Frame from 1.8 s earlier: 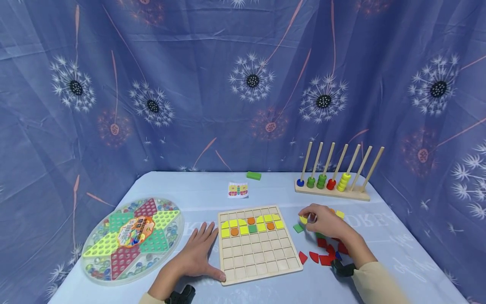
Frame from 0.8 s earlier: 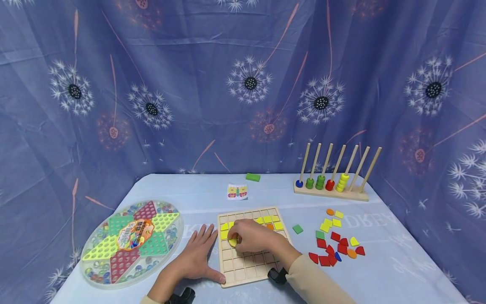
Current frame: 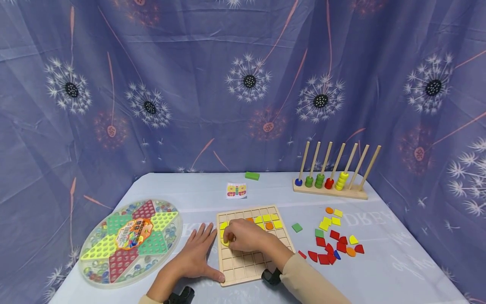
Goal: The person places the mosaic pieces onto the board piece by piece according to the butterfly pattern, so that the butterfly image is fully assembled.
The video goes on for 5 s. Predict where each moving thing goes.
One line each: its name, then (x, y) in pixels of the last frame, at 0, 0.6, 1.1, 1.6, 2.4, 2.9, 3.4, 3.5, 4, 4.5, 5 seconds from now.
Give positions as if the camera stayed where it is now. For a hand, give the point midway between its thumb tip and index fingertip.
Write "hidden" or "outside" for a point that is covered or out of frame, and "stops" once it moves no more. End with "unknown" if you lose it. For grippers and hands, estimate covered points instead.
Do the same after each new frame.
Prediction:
yellow square tile: (323, 226) (323, 226) (323, 226) (323, 226) (322, 225) (298, 226) (266, 229) (263, 229) (243, 236) (235, 241) (234, 241)
right hand: (229, 247) (266, 231) (308, 224) (321, 231) (324, 231) (300, 230) (268, 233) (264, 234) (243, 239) (233, 245) (235, 244)

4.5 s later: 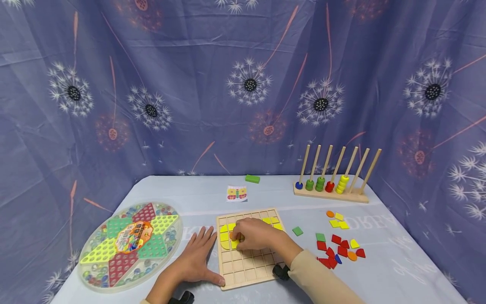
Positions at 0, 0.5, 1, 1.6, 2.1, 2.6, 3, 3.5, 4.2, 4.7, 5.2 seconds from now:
yellow square tile: (334, 224) (334, 224) (334, 224) (334, 223) (334, 222) (323, 221) (303, 221) (277, 226) (246, 240) stops
right hand: (233, 248) (236, 247) (273, 237) (327, 225) (333, 227) (323, 226) (303, 225) (275, 230) (243, 245) (241, 246) (267, 232)

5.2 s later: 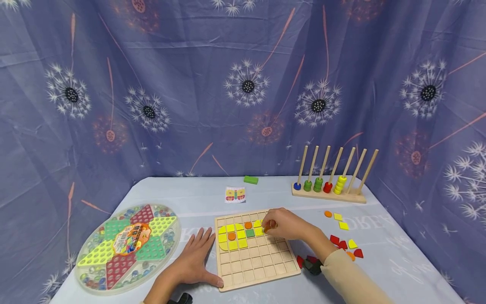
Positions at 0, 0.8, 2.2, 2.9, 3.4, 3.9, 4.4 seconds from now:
green square tile: (296, 232) (297, 233) (256, 239) (252, 242) stops
right hand: (265, 233) (298, 237) (256, 242) (252, 246) (256, 244) (291, 234) (318, 238)

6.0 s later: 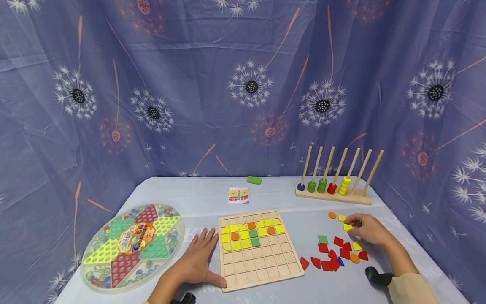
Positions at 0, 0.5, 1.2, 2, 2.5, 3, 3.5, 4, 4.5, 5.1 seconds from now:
yellow square tile: (348, 226) (324, 228) (281, 235) (263, 241) stops
yellow square tile: (342, 218) (342, 218) (342, 218) (342, 218) (342, 218) (342, 217) (340, 219) (328, 220) (300, 226) (276, 236)
right hand: (350, 231) (324, 231) (280, 239) (261, 246) (299, 223) (339, 218) (342, 224) (328, 224) (301, 230) (275, 240)

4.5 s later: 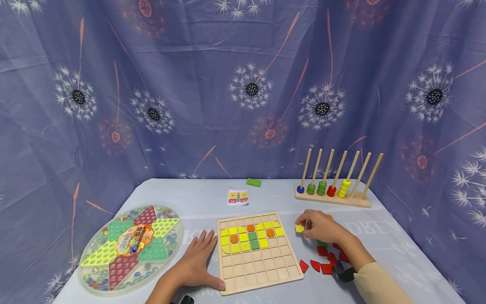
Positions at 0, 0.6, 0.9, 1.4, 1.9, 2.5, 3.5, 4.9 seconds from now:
yellow square tile: (299, 228) (276, 238) (273, 241) stops
yellow quarter-circle tile: (356, 249) (356, 249) (356, 249) (356, 249) (356, 249) (355, 249) (349, 241) (296, 240)
right hand: (301, 232) (275, 242) (273, 245) (288, 242) (333, 246) (359, 250) (350, 245) (294, 243)

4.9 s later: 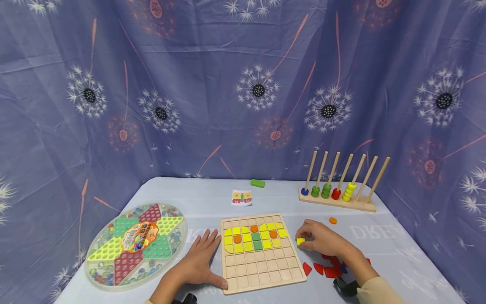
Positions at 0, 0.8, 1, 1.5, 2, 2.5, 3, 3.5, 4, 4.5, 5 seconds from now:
yellow quarter-circle tile: (300, 241) (284, 242) stops
red quarter-circle tile: (307, 269) (307, 269) (307, 269) (307, 269) (307, 269) (307, 269) (307, 263) (281, 256) (252, 256) (233, 260) (230, 260)
right hand: (298, 245) (285, 246) (288, 244) (311, 241) (313, 264) (308, 272) (309, 267) (285, 260) (254, 259) (235, 263) (231, 264)

